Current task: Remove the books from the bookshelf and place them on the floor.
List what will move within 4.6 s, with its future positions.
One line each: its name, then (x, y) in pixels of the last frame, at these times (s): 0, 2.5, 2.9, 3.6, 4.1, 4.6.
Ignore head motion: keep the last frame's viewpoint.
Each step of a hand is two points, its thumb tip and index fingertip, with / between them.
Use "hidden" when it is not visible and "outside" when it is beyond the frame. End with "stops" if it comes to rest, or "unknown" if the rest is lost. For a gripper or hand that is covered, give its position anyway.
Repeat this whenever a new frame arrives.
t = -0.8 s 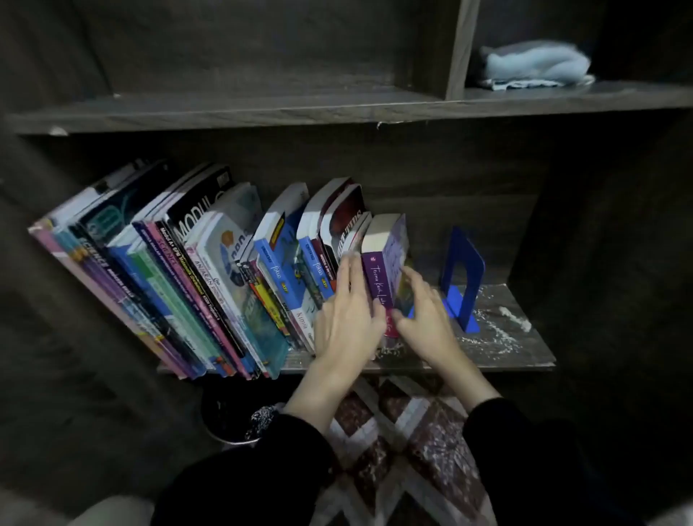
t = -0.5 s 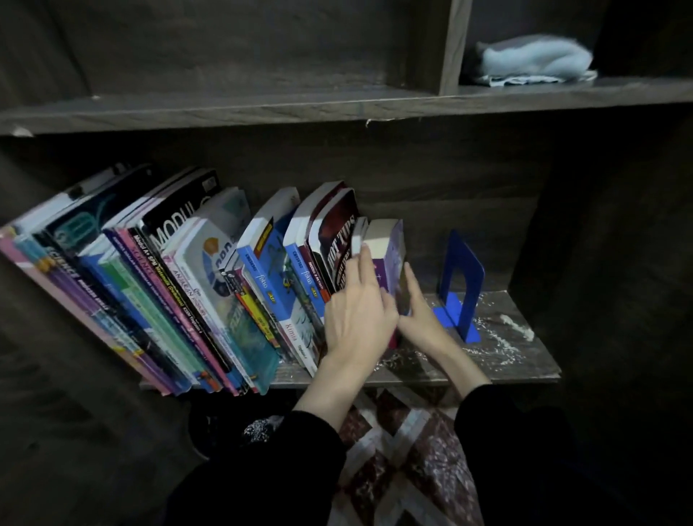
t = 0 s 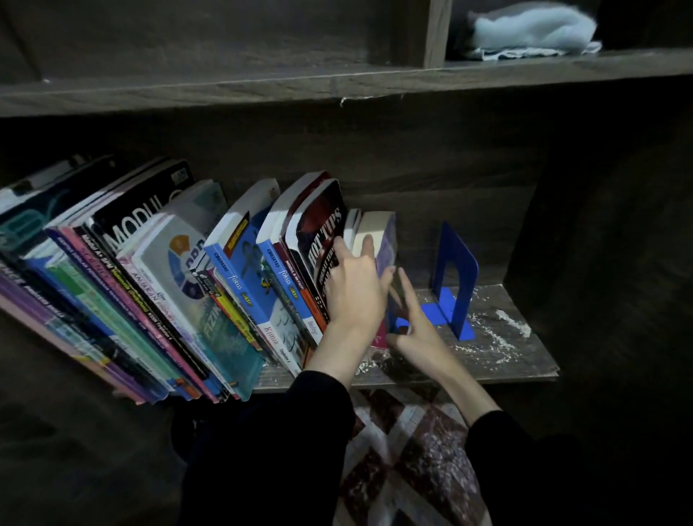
small books with purple novel on top: (379, 260) hidden outside stops
books with dark Hot Tips cover: (312, 247) (312, 247) (312, 247) (321, 247) (331, 273) (310, 434)

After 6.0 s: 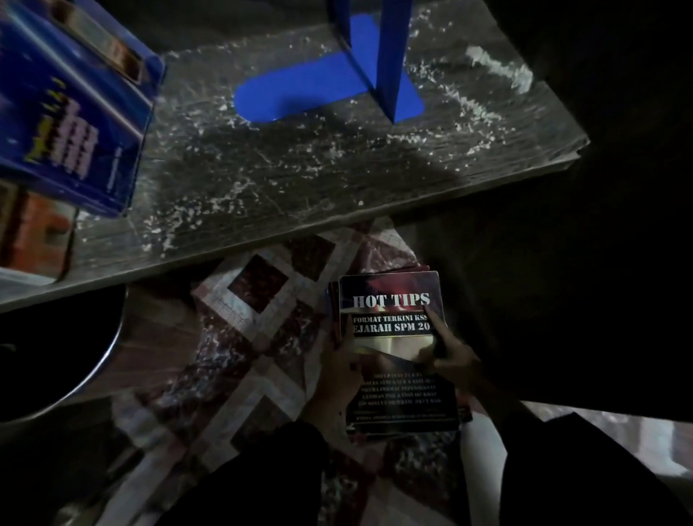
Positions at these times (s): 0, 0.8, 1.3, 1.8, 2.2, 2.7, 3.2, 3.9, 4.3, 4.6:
books with dark Hot Tips cover: (386, 379) (317, 452) stops
books with blue Pantas Bahasa Melayu cover: (70, 108) (70, 108) outside outside outside outside hidden (408, 391) (396, 350) (392, 349)

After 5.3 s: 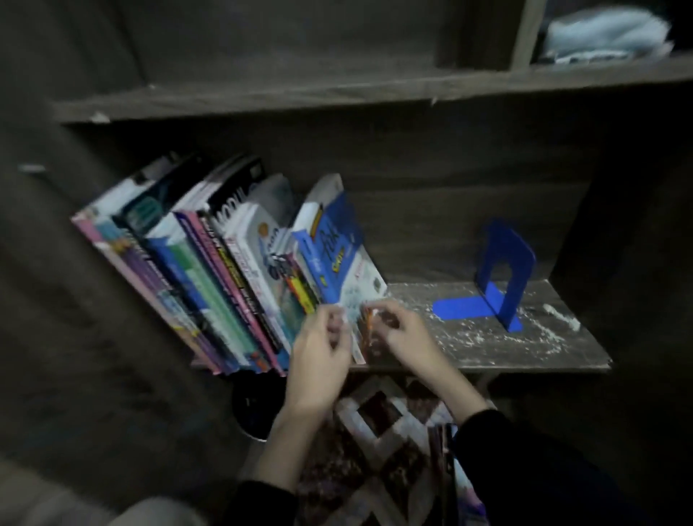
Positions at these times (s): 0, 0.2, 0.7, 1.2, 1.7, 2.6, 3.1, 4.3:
blue and white Fokus Kimia book: (339, 260) (334, 255) (350, 263) (344, 253) (345, 256) (429, 525) (403, 515) (383, 475)
left hand: (344, 326)/(345, 311) (323, 272)/(279, 229) (324, 286)/(298, 232) (378, 259)/(311, 210) (350, 274)/(312, 243) (381, 486)/(366, 423) (375, 516)/(365, 466) (383, 447)/(390, 445)
right hand: (374, 327)/(359, 308) (325, 319)/(344, 260) (342, 287)/(357, 250) (351, 320)/(368, 255) (354, 337)/(368, 265) (468, 519)/(434, 430) (427, 516)/(418, 473) (398, 444)/(385, 432)

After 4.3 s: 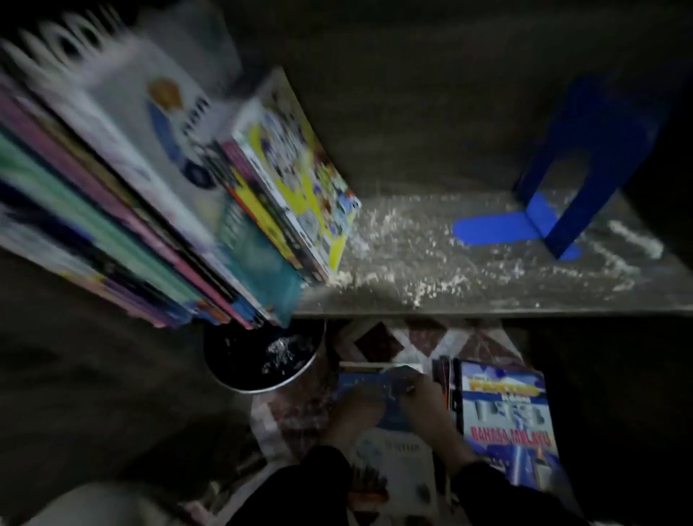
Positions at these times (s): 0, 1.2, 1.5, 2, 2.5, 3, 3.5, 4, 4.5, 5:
comic books with yellow cover: (292, 179) (301, 144) (305, 155) (336, 248) (430, 508) (403, 458) (391, 433) (385, 432) (355, 493) (355, 493)
books with teal PBD Plus Fizik cover: (184, 179) (184, 179) (184, 179) (184, 179) (184, 179) (184, 179) (184, 179) (184, 179) (184, 179) (270, 165)
left hand: (384, 398)/(391, 399) (320, 147)/(261, 78) (310, 165)/(283, 103) (254, 169)/(188, 50) (358, 427)/(355, 386) (366, 451)/(372, 403) (353, 424)/(365, 387) (353, 431)/(358, 397) (354, 323)/(361, 322) (95, 140)/(8, 28)
right hand: (402, 392)/(386, 378) (322, 257)/(327, 173) (328, 260)/(335, 170) (361, 211)/(442, 35) (422, 492)/(394, 410) (415, 450)/(414, 401) (403, 441)/(393, 385) (397, 428)/(398, 400) (379, 333)/(353, 330) (177, 236)/(149, 131)

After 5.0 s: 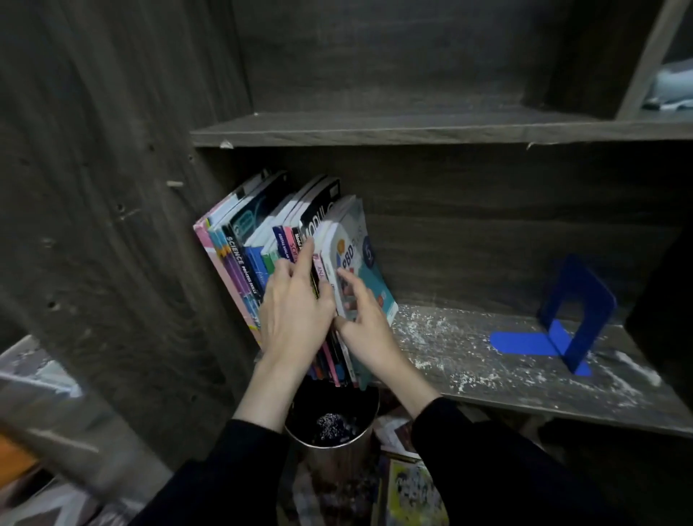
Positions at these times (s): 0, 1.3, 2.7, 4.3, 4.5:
books with teal PBD Plus Fizik cover: (355, 271) (366, 271) outside hidden (443, 522)
left hand: (325, 273)/(306, 229) (363, 262)/(351, 235) (404, 487)/(405, 490) unknown
right hand: (333, 317)/(333, 264) (368, 333)/(387, 270) outside/(462, 493) unknown

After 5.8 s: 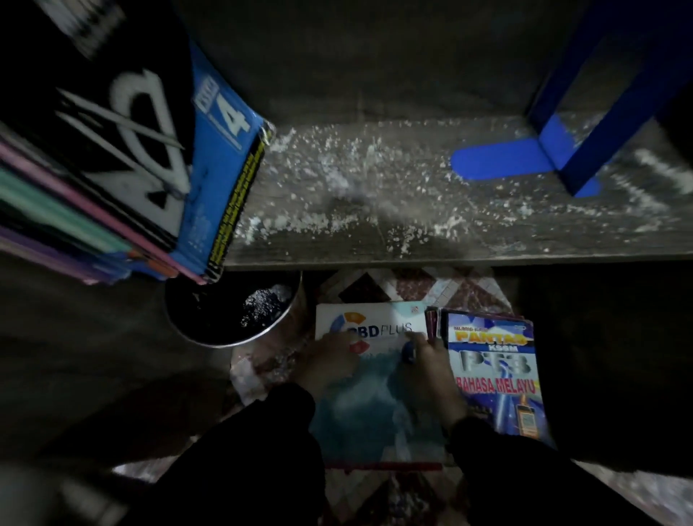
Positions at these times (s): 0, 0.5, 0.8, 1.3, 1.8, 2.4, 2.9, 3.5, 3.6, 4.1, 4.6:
books with black Modul SPM cover: (130, 136) (130, 136) (111, 48) (99, 29) (100, 17) (43, 15) (421, 490) (512, 409) (514, 394) (506, 390) (527, 398)
left hand: (361, 351)/(358, 337) (110, 155)/(138, 108) unknown
right hand: (400, 370)/(398, 335) (242, 204)/(192, 176) (10, 161)/outside (20, 175)/outside (29, 236)/(71, 51) unknown

